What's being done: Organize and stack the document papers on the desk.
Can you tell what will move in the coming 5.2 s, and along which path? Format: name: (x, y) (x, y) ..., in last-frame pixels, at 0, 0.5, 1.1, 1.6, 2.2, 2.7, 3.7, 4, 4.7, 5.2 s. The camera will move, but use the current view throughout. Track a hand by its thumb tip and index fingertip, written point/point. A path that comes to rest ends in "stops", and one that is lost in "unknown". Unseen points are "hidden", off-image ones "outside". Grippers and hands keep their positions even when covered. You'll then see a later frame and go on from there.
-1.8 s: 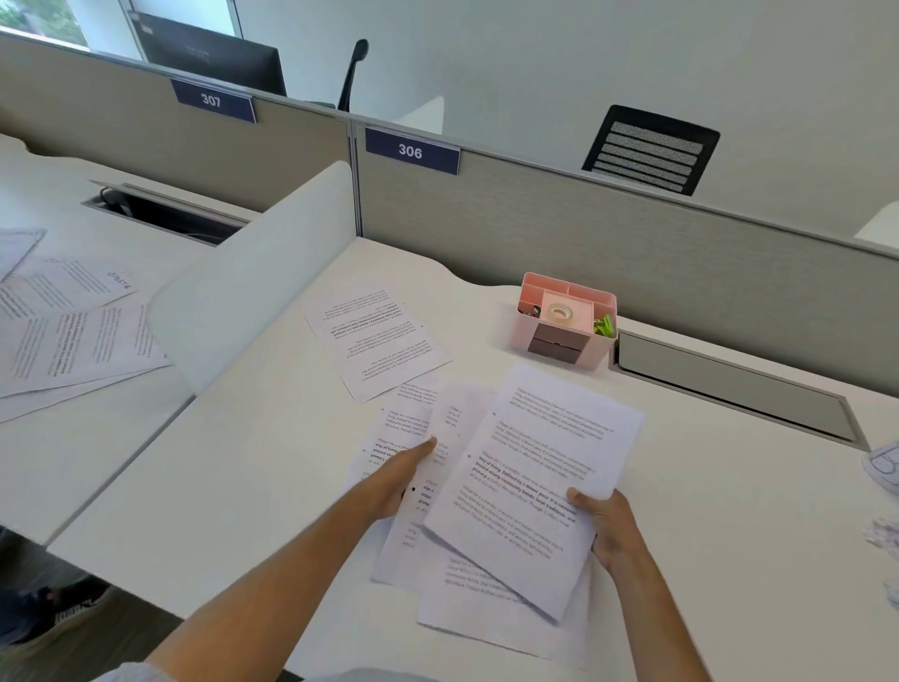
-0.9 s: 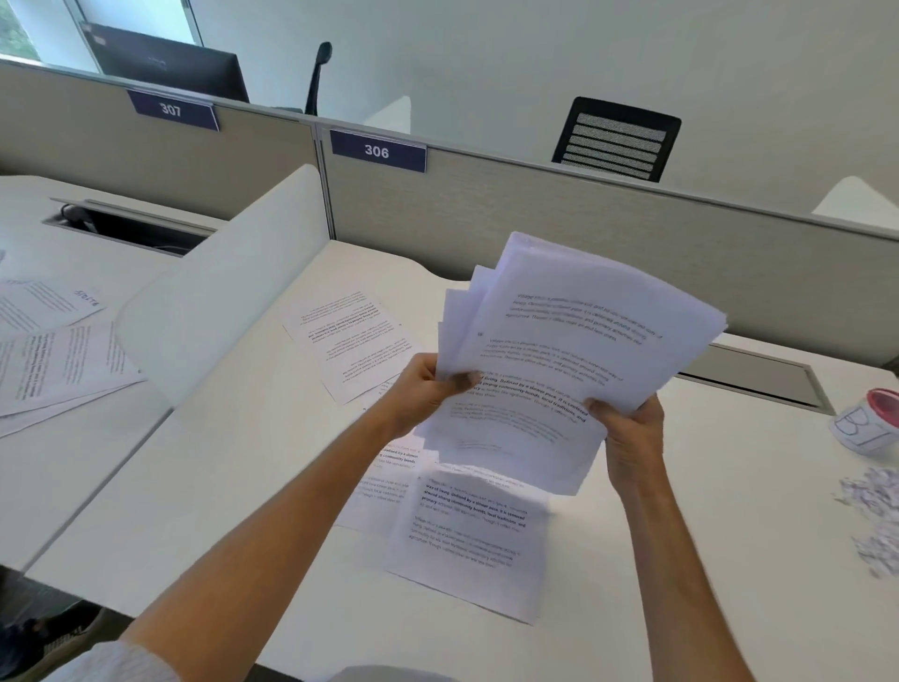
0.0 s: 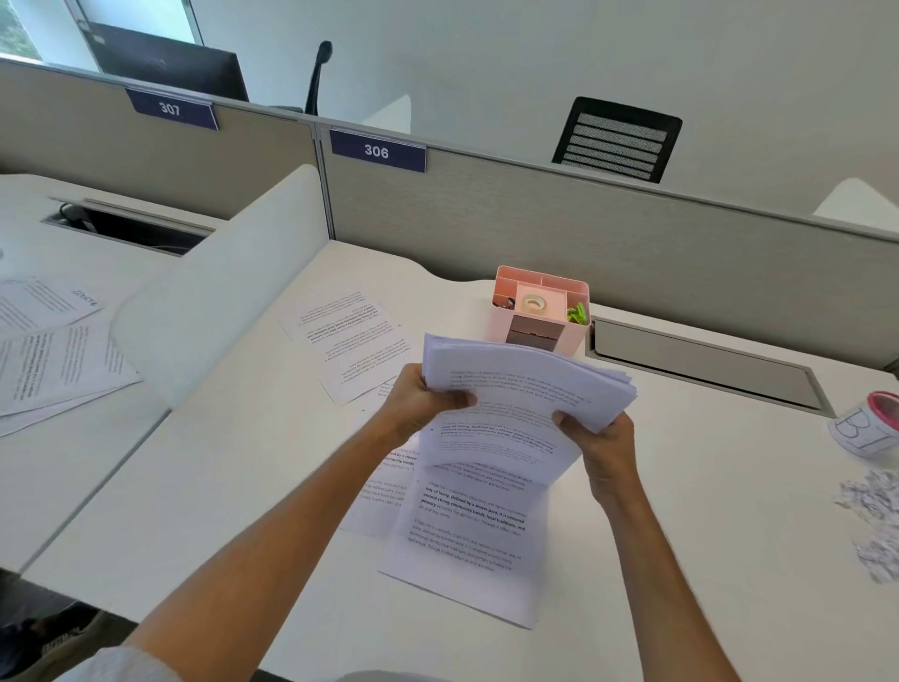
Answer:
stack of printed papers: (508, 405) (515, 397) (512, 439) (527, 499) (468, 515) (520, 493) (574, 479) (588, 479) (557, 455) (553, 442)
printed text sheet: (466, 541) (466, 541) (466, 541) (466, 541) (466, 541) (466, 541) (482, 423) (497, 422) (453, 410) (445, 399)
printed text sheet: (382, 485) (382, 485) (382, 485) (400, 433) (396, 436) (381, 458) (413, 430) (386, 410) hidden hidden
printed form with logo header: hidden hidden hidden hidden hidden hidden (453, 462) (434, 475) (435, 399) (415, 456)
left hand: (475, 407)/(472, 382) (474, 412)/(473, 391) (472, 408)/(461, 418) (395, 453)/(356, 422) (395, 461)/(378, 422) (379, 457)/(387, 441) (426, 483)/(406, 453) (389, 465)/(389, 425) (440, 402)/(444, 410) (452, 413)/(456, 408)
right hand: (552, 418)/(564, 385) (540, 424)/(552, 396) (551, 436)/(548, 445) (558, 501)/(561, 499) (525, 505)/(528, 507) (551, 498)/(552, 495) (601, 492)/(604, 481) (615, 497)/(613, 482) (590, 479)/(590, 451) (588, 467)/(586, 433)

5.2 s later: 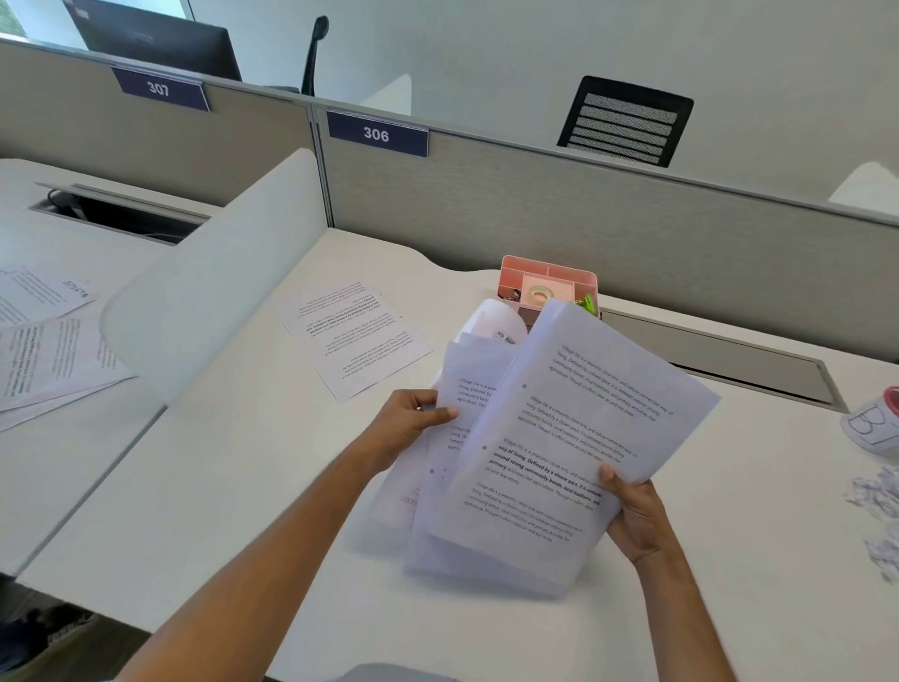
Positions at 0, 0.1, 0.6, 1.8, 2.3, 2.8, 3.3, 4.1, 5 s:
stack of printed papers: (562, 443) (555, 436) (531, 402) (530, 359) (495, 385) (493, 394) (499, 393) (479, 426) (457, 462)
printed text sheet: (461, 429) (460, 422) (467, 334) hidden hidden hidden hidden hidden hidden
left hand: (457, 413)/(461, 407) (458, 412)/(456, 412) (474, 376)/(462, 326) (458, 368)/(462, 347) (449, 381)/(444, 350) (454, 398)/(447, 368) (459, 381)/(454, 344) (448, 427)/(445, 415) (406, 409)/(425, 437)
right hand: (598, 468)/(596, 433) (593, 465)/(590, 429) (565, 437)/(568, 405) (555, 402)/(565, 359) (539, 410)/(548, 383) (537, 412)/(547, 389) (546, 404)/(560, 368) (517, 427)/(520, 409) (498, 404)/(518, 390)

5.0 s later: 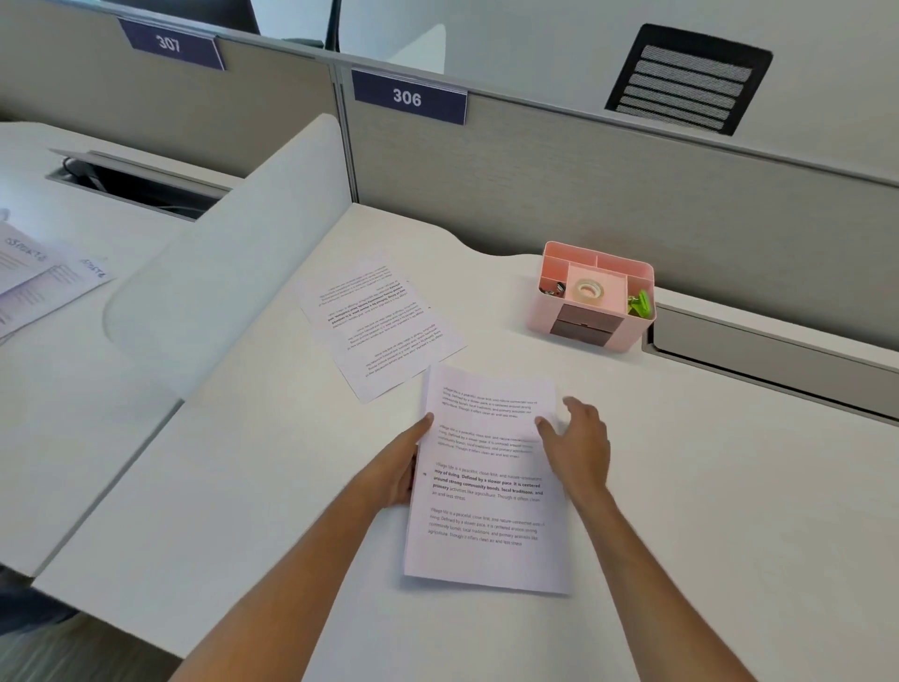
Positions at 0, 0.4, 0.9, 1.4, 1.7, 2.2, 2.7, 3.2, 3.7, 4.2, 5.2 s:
stack of printed papers: (489, 478) (483, 481) (473, 485) (482, 477) (487, 497) (484, 475) (494, 487) (547, 458) (543, 407) (524, 420) (545, 427)
printed sheet with bold paragraph: (379, 323) (379, 323) (372, 310) (408, 275) (471, 350) (494, 473) (504, 493) hidden hidden hidden hidden
left hand: (435, 419)/(454, 448) (452, 434)/(449, 453) (453, 425)/(449, 453) (436, 412)/(448, 439) (411, 403)/(453, 441) (444, 426)/(441, 448) (453, 465)/(457, 460) (488, 450)/(480, 450) (482, 410)/(481, 417) (474, 426)/(480, 423) (468, 414)/(449, 429)
right hand: (537, 416)/(559, 399) (461, 344)/(478, 336) (452, 346)/(453, 337) (479, 340)/(473, 329) (526, 410)/(528, 393) (530, 555)/(561, 521) (540, 545)/(600, 511) (602, 453)/(601, 425) (589, 449)/(583, 442) (560, 454)/(558, 448) (632, 418)/(662, 349)

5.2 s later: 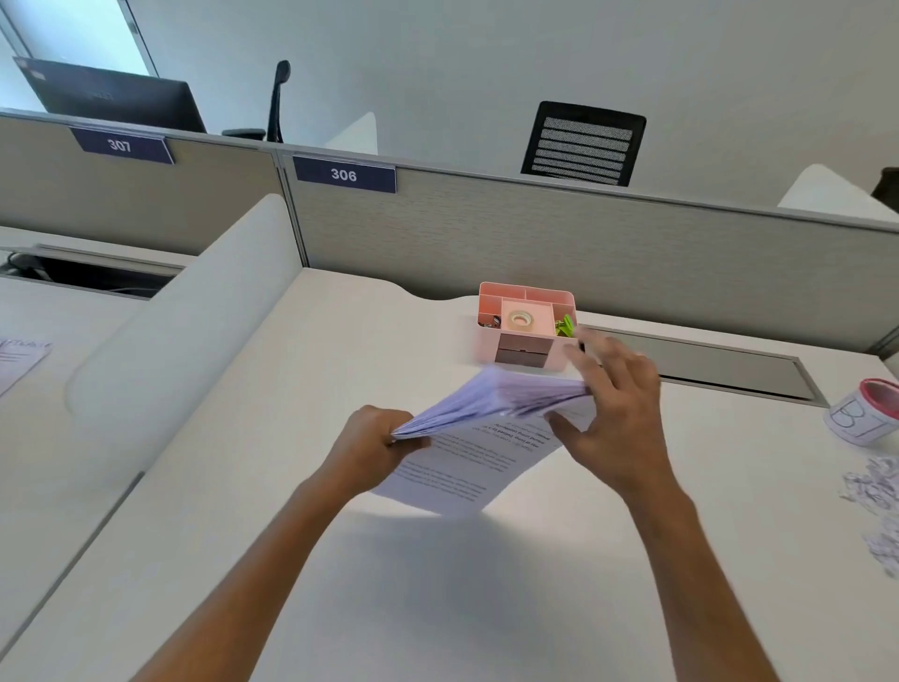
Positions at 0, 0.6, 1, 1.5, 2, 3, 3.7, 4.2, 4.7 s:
stack of printed papers: (485, 433) (473, 433) (475, 426) (478, 449) (478, 452) (492, 448) (476, 436) (471, 442) (442, 445)
left hand: (420, 435)/(404, 449) (389, 427)/(384, 432) (399, 424)/(397, 396) (412, 457)/(405, 454) (404, 466)/(397, 468) (400, 401)/(406, 393) (436, 422)/(437, 421) (434, 450)/(437, 441) (410, 456)/(411, 446)
right hand: (552, 413)/(564, 352) (549, 425)/(553, 448) (551, 434)/(547, 446) (521, 483)/(522, 473) (534, 488)/(543, 475) (539, 432)/(539, 444) (508, 458)/(502, 456) (499, 478)/(493, 473) (487, 476)/(482, 463)

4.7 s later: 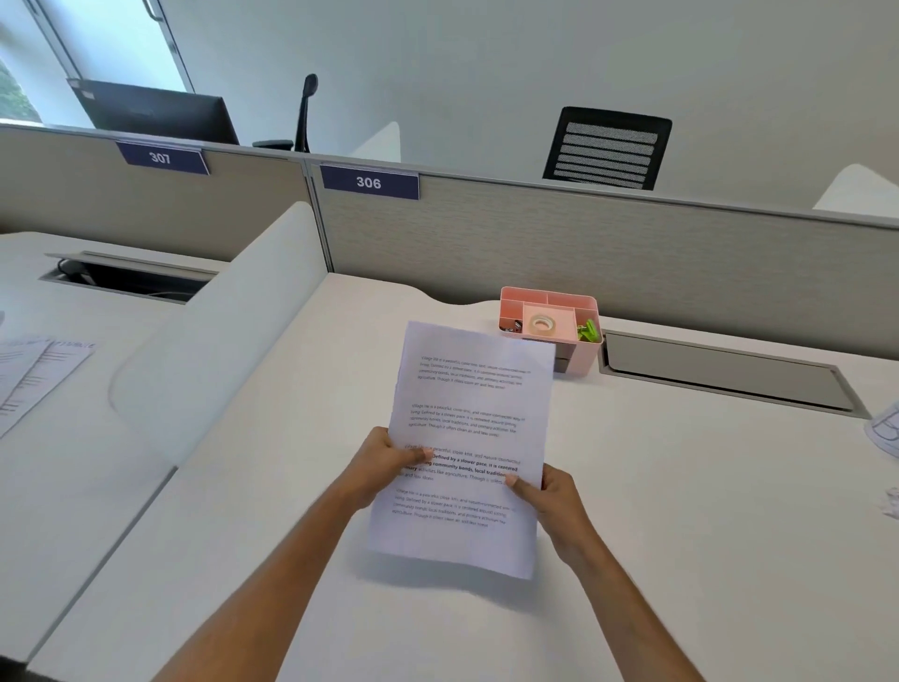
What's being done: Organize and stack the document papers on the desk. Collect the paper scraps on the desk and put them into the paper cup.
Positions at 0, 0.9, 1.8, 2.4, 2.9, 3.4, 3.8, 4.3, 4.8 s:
stack of printed papers: (464, 447) (356, 406) (305, 383) (311, 384) (291, 390) (305, 398) (305, 398) hidden hidden
left hand: (431, 458)/(432, 448) (306, 403)/(302, 403) (244, 385)/(247, 383) (253, 381)/(252, 383) (366, 402)/(359, 391) (510, 459)/(515, 444) (663, 498)/(670, 481) (849, 569)/(853, 544) outside
right hand: (508, 480)/(503, 467) (404, 429)/(400, 428) (341, 410)/(339, 408) (342, 394)/(357, 407) (453, 434)/(455, 430) (663, 533)/(662, 519) (880, 625)/(876, 604) outside outside

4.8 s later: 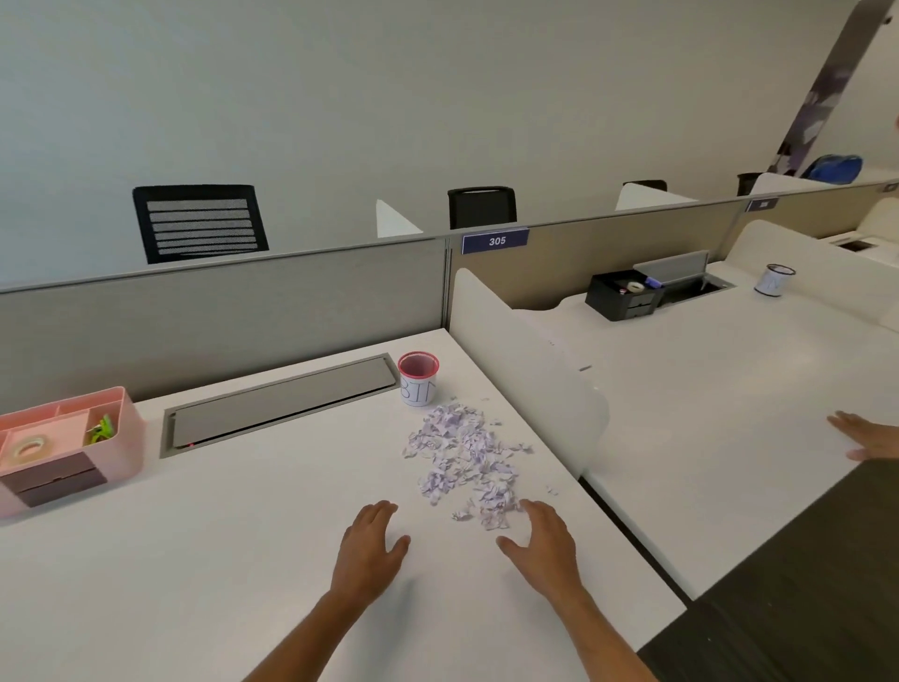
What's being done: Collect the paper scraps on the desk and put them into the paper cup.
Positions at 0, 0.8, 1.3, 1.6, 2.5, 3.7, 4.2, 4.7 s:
pile of paper scraps: (466, 461) (466, 461) (461, 457) (455, 472) (425, 469) (422, 464) (415, 449) (422, 446)
left hand: (404, 533)/(393, 502) (470, 498)/(407, 470) (439, 446)/(402, 428) (429, 428)/(408, 416) (444, 505)/(392, 465) (421, 499)/(394, 469) (417, 478)/(421, 469) (407, 448)/(407, 438)
right hand: (500, 539)/(518, 504) (497, 448)/(520, 433) (454, 416)/(454, 395) (425, 437)/(418, 414) (437, 458)/(442, 430) (459, 493)/(457, 442) (438, 474)/(434, 469) (440, 382)/(434, 381)

